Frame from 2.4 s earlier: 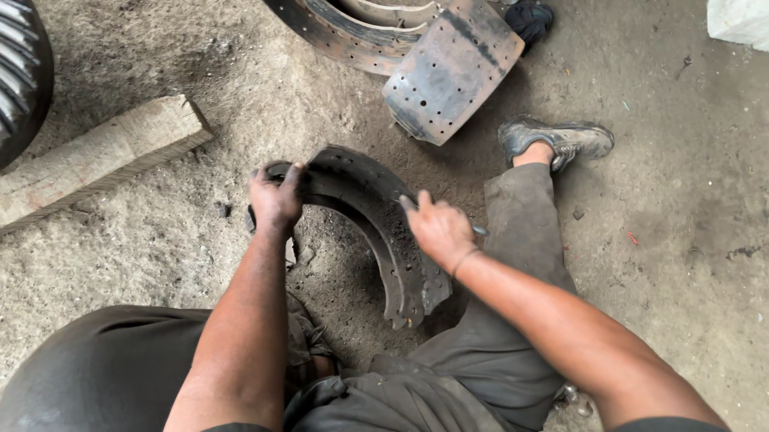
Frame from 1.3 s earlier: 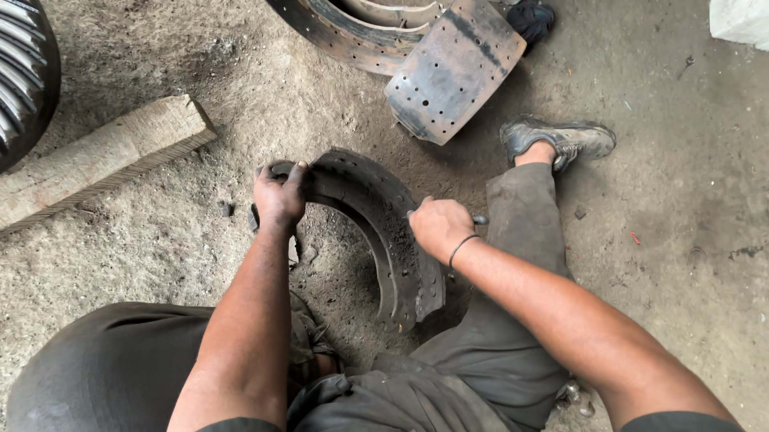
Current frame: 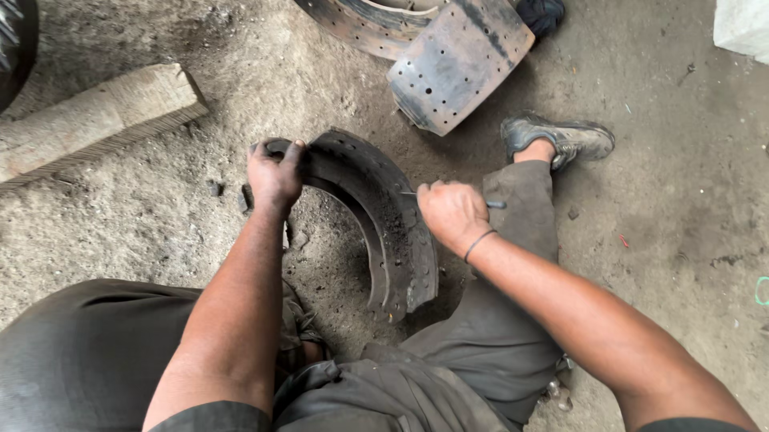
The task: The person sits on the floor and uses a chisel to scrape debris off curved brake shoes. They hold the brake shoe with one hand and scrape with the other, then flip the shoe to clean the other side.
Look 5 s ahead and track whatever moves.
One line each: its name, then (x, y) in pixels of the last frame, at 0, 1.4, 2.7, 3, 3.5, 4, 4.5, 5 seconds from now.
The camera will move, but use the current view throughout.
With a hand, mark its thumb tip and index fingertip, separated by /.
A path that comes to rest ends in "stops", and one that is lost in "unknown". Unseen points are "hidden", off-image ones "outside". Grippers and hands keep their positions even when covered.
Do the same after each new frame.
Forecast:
metal chisel with yellow band: (449, 199) (446, 202) (463, 231) (466, 235) (442, 228) (438, 235) (450, 269) (444, 252)
left hand: (300, 149)/(288, 150) (308, 148)/(293, 149) (303, 147)/(290, 149) (300, 151)/(288, 148) (298, 147)/(276, 143) (298, 146)/(277, 147) (287, 146)/(279, 145) (288, 152)/(271, 152)
right hand: (431, 202)/(431, 199) (429, 204)/(429, 206) (445, 225)/(446, 225) (448, 230)/(450, 228) (430, 220)/(431, 222) (439, 259)/(439, 235) (452, 282)/(446, 248) (459, 268)/(451, 249)

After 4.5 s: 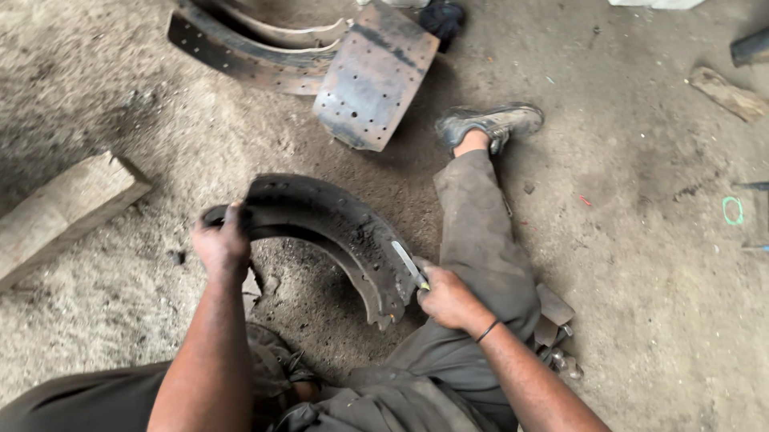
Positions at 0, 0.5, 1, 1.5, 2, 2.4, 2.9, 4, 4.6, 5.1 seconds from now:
metal chisel with yellow band: (419, 278) (405, 265) (376, 247) (387, 236) (380, 220) (377, 224) (376, 230) (372, 239) (373, 239) (385, 225)
left hand: (236, 202)/(229, 202) (239, 207)/(223, 210) (238, 206)/(222, 209) (241, 210)/(231, 213) (243, 205)/(231, 210) (239, 207)/(230, 214) (244, 207)/(235, 211) (243, 201)/(207, 208) (240, 207)/(230, 213) (237, 201)/(210, 210)
right hand: (424, 290)/(412, 259) (422, 276)/(410, 259) (367, 251)/(368, 253) (381, 240)/(372, 242) (370, 219)/(362, 223) (369, 229)/(363, 230) (372, 236)/(369, 239) (365, 241)/(363, 246) (365, 242)/(363, 243) (368, 231)/(361, 231)

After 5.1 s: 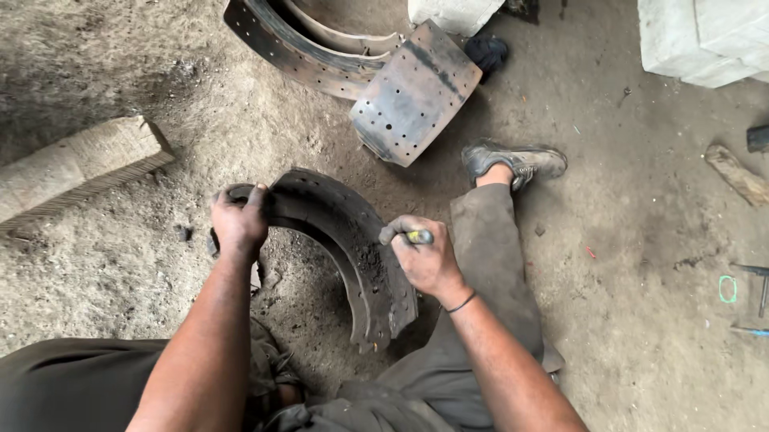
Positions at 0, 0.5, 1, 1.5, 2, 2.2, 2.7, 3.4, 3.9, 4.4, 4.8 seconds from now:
dark curved brake shoe: (348, 235) (348, 238) (348, 239) (348, 243) (346, 241) (345, 239) (339, 221) (345, 226) (348, 231) stops
metal chisel with yellow band: (408, 238) (378, 220) (361, 200) (369, 225) (368, 209) (380, 211) (343, 241) (369, 258) (391, 229) (397, 224) (401, 221)
left hand: (260, 187)/(231, 191) (265, 192)/(246, 194) (266, 191)/(252, 195) (267, 191)/(246, 193) (264, 193)/(253, 196) (262, 191)/(250, 191) stops
right hand: (391, 240)/(384, 239) (371, 222)/(368, 227) (357, 215)/(352, 220) (366, 226)/(364, 230) (365, 211)/(363, 209) (368, 213)/(372, 209) (332, 234)/(328, 235) (359, 252)/(357, 255) (376, 223)/(369, 222) (376, 222)/(370, 221) (379, 218)/(372, 215)

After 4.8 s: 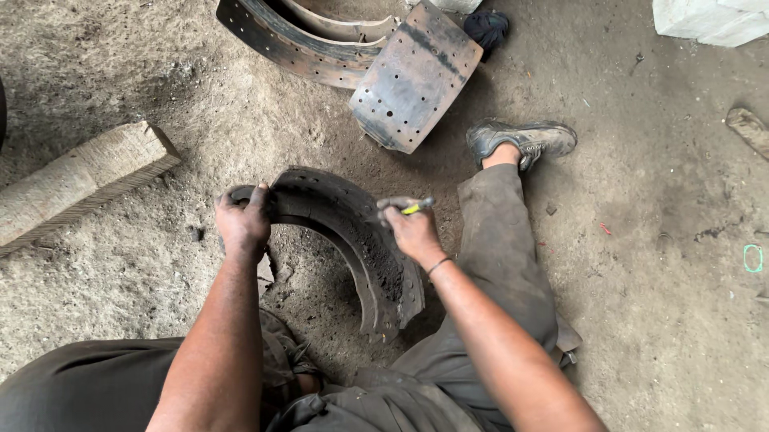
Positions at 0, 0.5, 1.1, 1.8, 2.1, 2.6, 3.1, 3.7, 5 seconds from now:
metal chisel with yellow band: (406, 211) (391, 196) (389, 199) (394, 197) (404, 208) (408, 227) (400, 218) (397, 224) (411, 252)
right hand: (383, 209)/(377, 207) (373, 200)/(365, 201) (374, 199)/(368, 201) (374, 203)/(364, 203) (385, 208)/(380, 207) (389, 225)/(389, 226) (380, 219)/(379, 222) (380, 224)/(377, 226) (391, 247)/(387, 246)

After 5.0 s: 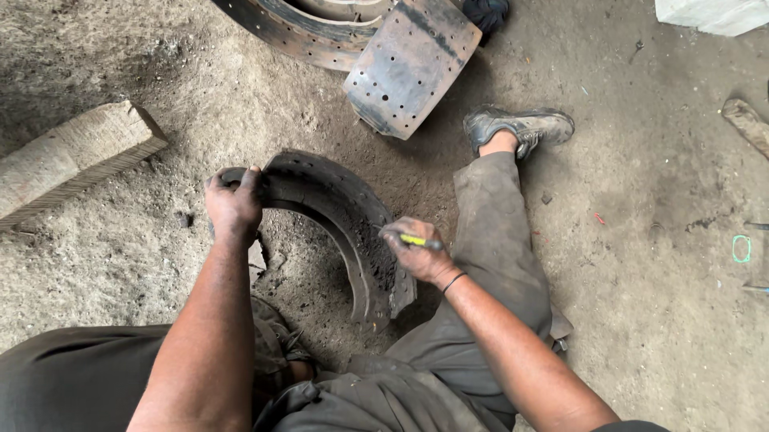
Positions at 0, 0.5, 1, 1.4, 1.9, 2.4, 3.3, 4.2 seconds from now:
metal chisel with yellow band: (410, 239) (409, 214) (403, 221) (419, 219) (403, 224) (408, 226) (346, 251) (313, 238)
right hand: (390, 233)/(385, 232) (392, 220)/(392, 223) (386, 220)/(386, 216) (397, 225)/(396, 227) (384, 221)/(384, 220) (386, 222)/(386, 218) (333, 266)/(342, 263) (302, 255)/(303, 250)

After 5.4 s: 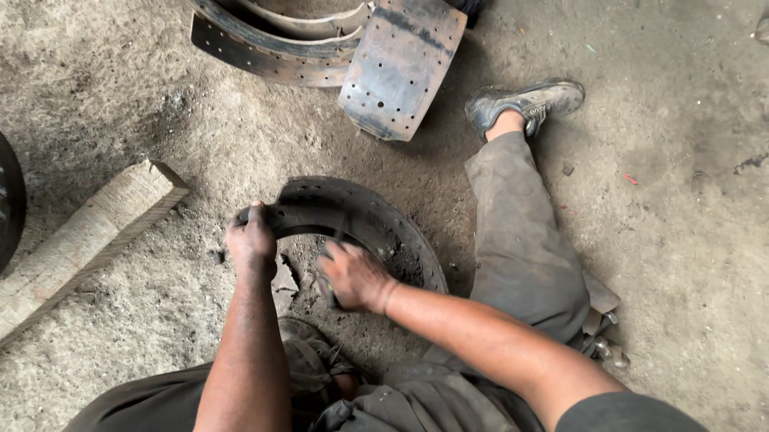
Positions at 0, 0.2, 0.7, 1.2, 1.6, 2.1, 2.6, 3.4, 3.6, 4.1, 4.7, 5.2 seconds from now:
metal chisel with yellow band: (335, 262) (305, 250) (329, 251) (324, 253) (319, 248) (327, 247) (337, 251) (339, 254) (357, 257) (343, 268) (341, 274) (348, 285)
right hand: (321, 273)/(322, 267) (298, 270)/(301, 262) (318, 267)/(322, 265) (315, 263)/(319, 262) (314, 264)/(317, 262) (320, 269)/(319, 262) (330, 262)/(334, 260) (333, 266)/(338, 265) (342, 268)/(346, 263) (340, 277)/(341, 277) (333, 279)/(338, 273) (341, 290)/(347, 286)

